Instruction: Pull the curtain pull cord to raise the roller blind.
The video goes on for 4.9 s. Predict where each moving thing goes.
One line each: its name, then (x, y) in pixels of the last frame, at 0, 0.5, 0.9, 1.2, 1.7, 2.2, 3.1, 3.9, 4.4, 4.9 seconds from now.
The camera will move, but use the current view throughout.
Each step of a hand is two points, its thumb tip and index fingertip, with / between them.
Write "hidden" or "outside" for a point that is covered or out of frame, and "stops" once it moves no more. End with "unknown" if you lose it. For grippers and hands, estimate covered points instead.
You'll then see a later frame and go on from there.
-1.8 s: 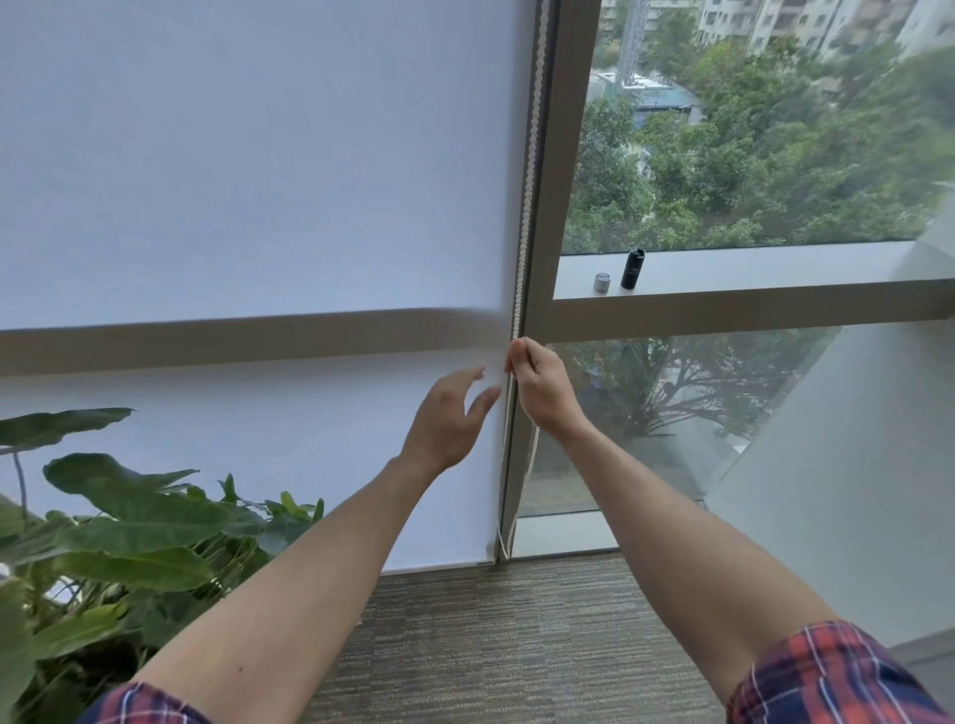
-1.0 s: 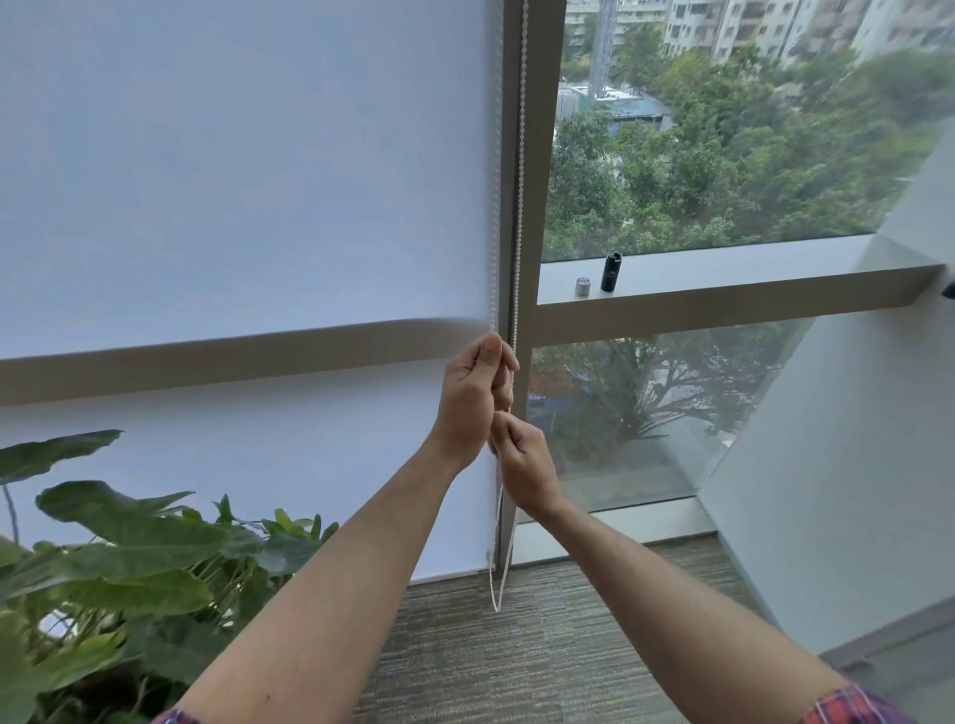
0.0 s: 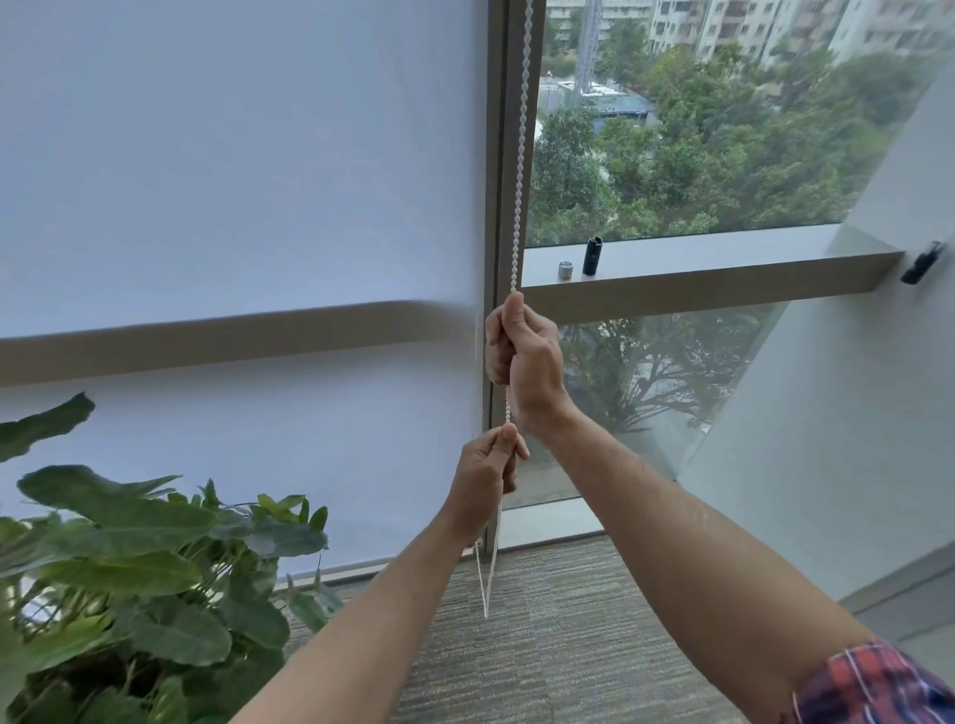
white beaded pull cord: (513, 284) (509, 341) (515, 303) (508, 337) (496, 328) (488, 306) (496, 303) (495, 290) (489, 313) (492, 292)
wide white roller blind: (243, 261) (247, 267) (246, 262) (249, 264) (238, 272) (244, 256) (237, 252) (235, 243) (241, 243) (238, 232)
left hand: (508, 427)/(524, 456) (484, 404)/(507, 391) (505, 322)/(535, 358) (504, 366)/(525, 404) (489, 433)/(504, 468) (478, 428)/(494, 441) (475, 318)/(499, 348) (494, 419)/(503, 448) (465, 289)/(504, 300) (492, 308)/(512, 347)
right hand: (514, 294)/(495, 339) (503, 389)/(492, 432) (495, 422)/(485, 464) (485, 464)/(480, 498) (507, 299)/(465, 322) (487, 321)/(474, 365) (479, 396)/(466, 439) (491, 308)/(479, 347) (480, 361)/(472, 397) (490, 402)/(474, 436)

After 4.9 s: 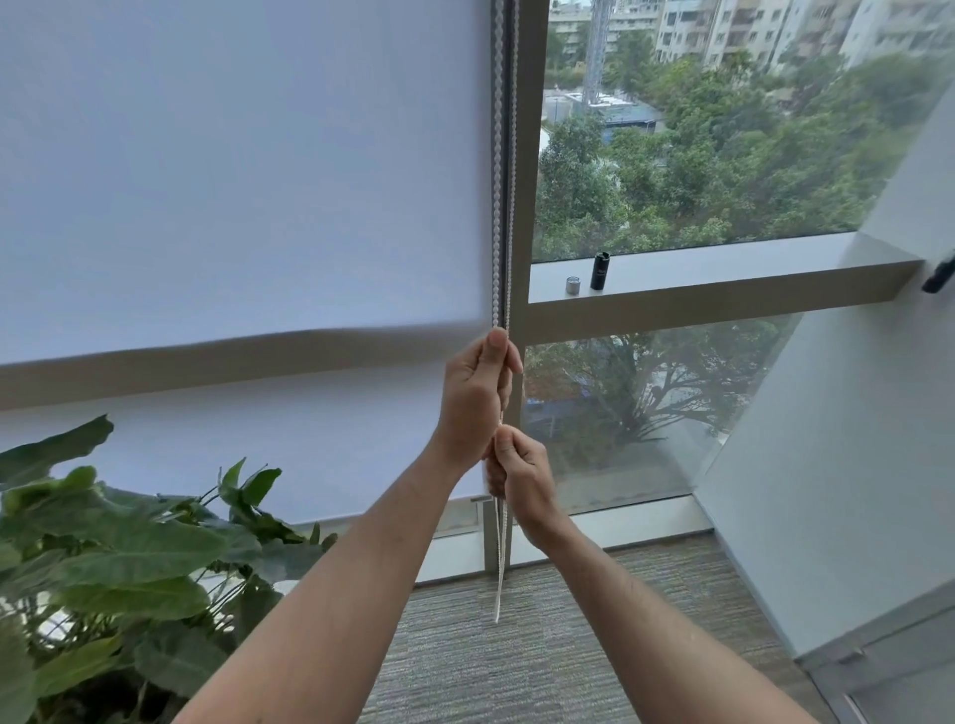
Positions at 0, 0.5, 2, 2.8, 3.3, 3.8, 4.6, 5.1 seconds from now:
white beaded pull cord: (497, 313) (501, 338) (503, 318) (510, 285) (504, 319) (488, 293) (504, 260) (492, 320)
wide white roller blind: (246, 260) (249, 262) (246, 238) (249, 229) (249, 215) (237, 194) (232, 180) (241, 169)
left hand: (497, 330)/(517, 370) (499, 401)/(520, 435) (499, 336)/(523, 372) (501, 414)/(519, 442) (464, 315)/(509, 324) (485, 310)/(507, 351) (503, 397)/(519, 435) (463, 290)/(500, 285)
right hand: (497, 423)/(480, 459) (512, 274)/(469, 287) (495, 443)/(482, 475) (507, 295)/(492, 337) (497, 357)/(483, 393) (495, 443)/(477, 478) (507, 268)/(490, 315) (488, 391)/(485, 425)

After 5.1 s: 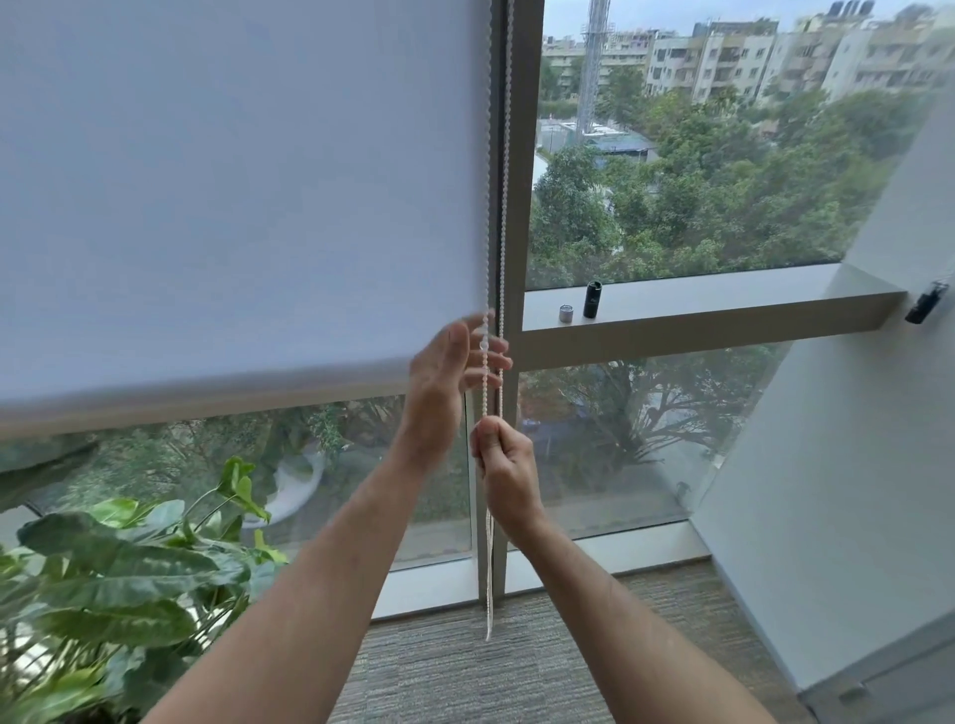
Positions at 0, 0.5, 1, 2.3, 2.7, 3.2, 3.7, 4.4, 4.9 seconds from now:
white beaded pull cord: (485, 351) (493, 326) (487, 341) (474, 317) (489, 374) (501, 308) (486, 338) (494, 257) (494, 151)
wide white roller blind: (242, 206) (241, 189) (225, 177) (256, 129) (258, 98) (253, 78) (223, 2) outside outside
left hand: (456, 324)/(492, 319) (484, 348)/(504, 381) (487, 378)/(505, 405) (473, 332)/(496, 364) (485, 418)/(503, 449) (466, 364)/(505, 377) (484, 196)/(518, 219) (495, 323)/(519, 347) (437, 95)/(484, 103)
right hand: (481, 421)/(477, 456) (492, 424)/(461, 449) (492, 219)/(449, 248) (499, 395)/(459, 416) (490, 268)/(452, 294) (496, 325)/(482, 360) (481, 361)/(468, 399) (497, 28)/(461, 73) (485, 187)/(461, 215)

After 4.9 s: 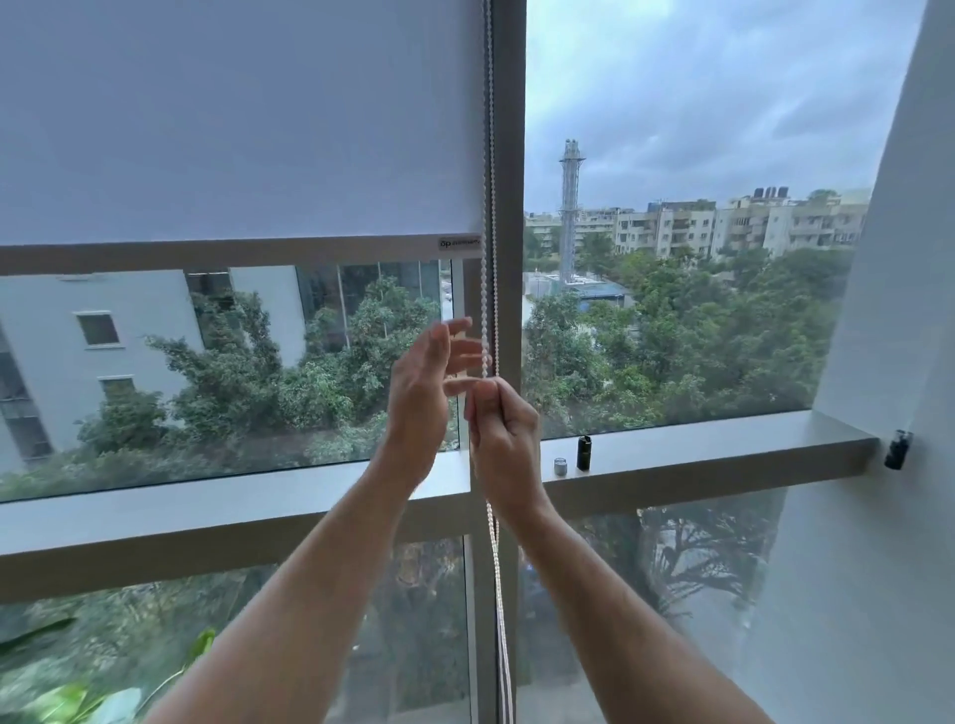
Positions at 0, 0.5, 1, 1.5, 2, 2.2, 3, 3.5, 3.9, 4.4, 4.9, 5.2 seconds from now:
white beaded pull cord: (486, 361) (495, 404) (483, 339) (480, 261) (484, 313) (475, 182) (485, 231) (489, 162) (503, 243) (491, 60) (477, 100) outside
wide white roller blind: (240, 131) (239, 98) (216, 34) outside outside outside outside outside outside outside outside hidden
left hand: (442, 328)/(477, 328) (480, 264)/(508, 306) (485, 360)/(508, 403) (427, 172)/(473, 188) (473, 150)/(508, 177) (473, 201)/(508, 229) (480, 255)/(512, 290) outside/(504, 13) outside/(545, 42) (485, 111)/(516, 158) outside/(477, 33) outside
right hand: (479, 385)/(460, 412) (526, 352)/(471, 373) (480, 186)/(452, 218) (467, 284)/(452, 318) (536, 229)/(470, 250) (526, 123)/(471, 154) (478, 63)/(454, 81) (484, 217)/(466, 252) (539, 176)/(473, 205) outside outside (452, 12)/(425, 55)

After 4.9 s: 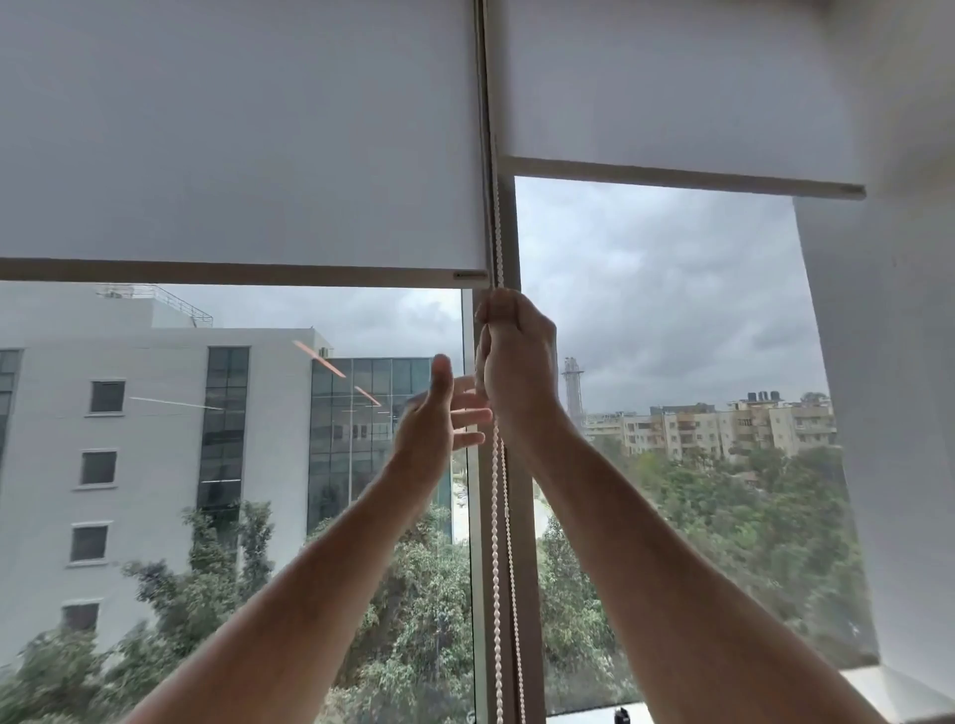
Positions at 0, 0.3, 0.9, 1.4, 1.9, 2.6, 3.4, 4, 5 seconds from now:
white beaded pull cord: (495, 440) (484, 351) (514, 253) (500, 305) (495, 385) (510, 257) (502, 362) (497, 324) (488, 379)
wide white roller blind: (242, 140) (229, 111) (211, 43) outside outside outside outside outside outside
left hand: (441, 361)/(493, 388) (472, 238)/(495, 262) (514, 272)/(549, 305) (498, 312)/(529, 356) (463, 198)/(499, 228) (510, 270)/(543, 310) (447, 263)/(486, 296) (470, 226)/(503, 241) (472, 386)/(506, 417)
right hand: (496, 313)/(474, 329) (478, 390)/(463, 422) (567, 299)/(506, 318) (501, 208)/(476, 187) (491, 259)/(458, 278) (561, 259)/(514, 290) (501, 251)/(471, 254) (482, 349)/(460, 379) (487, 291)/(459, 284)

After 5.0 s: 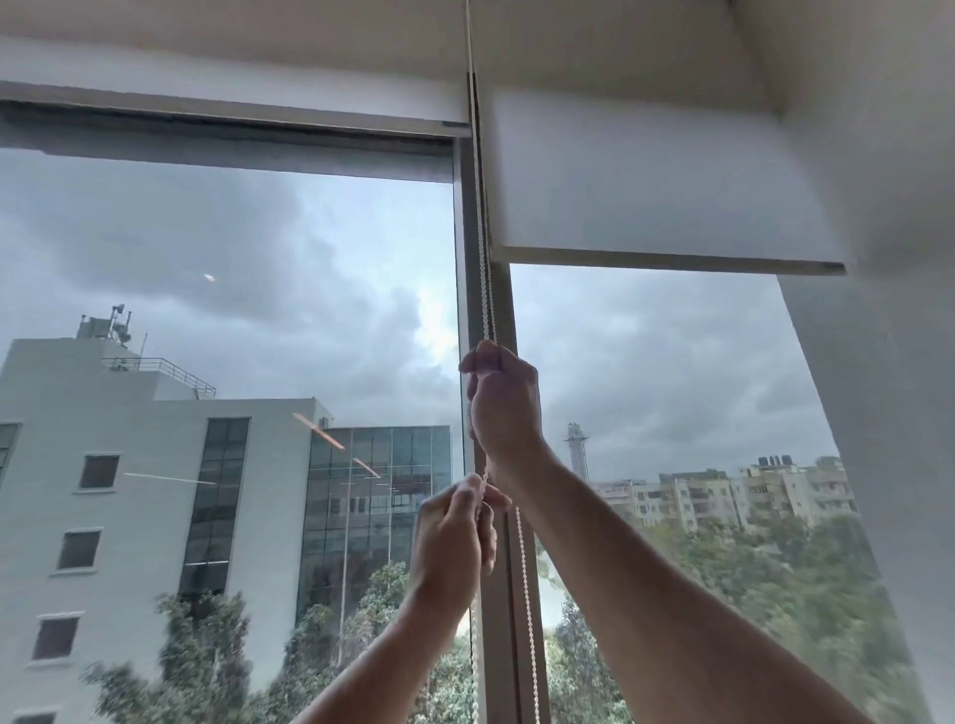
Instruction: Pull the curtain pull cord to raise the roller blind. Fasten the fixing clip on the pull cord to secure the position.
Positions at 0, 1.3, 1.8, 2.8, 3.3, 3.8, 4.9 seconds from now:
white beaded pull cord: (486, 472) (476, 347) (478, 390) (486, 287) (483, 483) (498, 647) outside
wide white roller blind: (233, 60) outside outside outside hidden hidden hidden
left hand: (470, 478)/(506, 513) (473, 370)/(501, 390) (478, 405)/(489, 443) (484, 313)/(514, 326) (475, 395)/(499, 403) (497, 583)/(508, 587) outside
right hand: (484, 381)/(455, 376) (517, 355)/(475, 383) (486, 336)/(455, 315) (485, 411)/(469, 449) (477, 498)/(465, 496) (492, 675)/(488, 673) outside

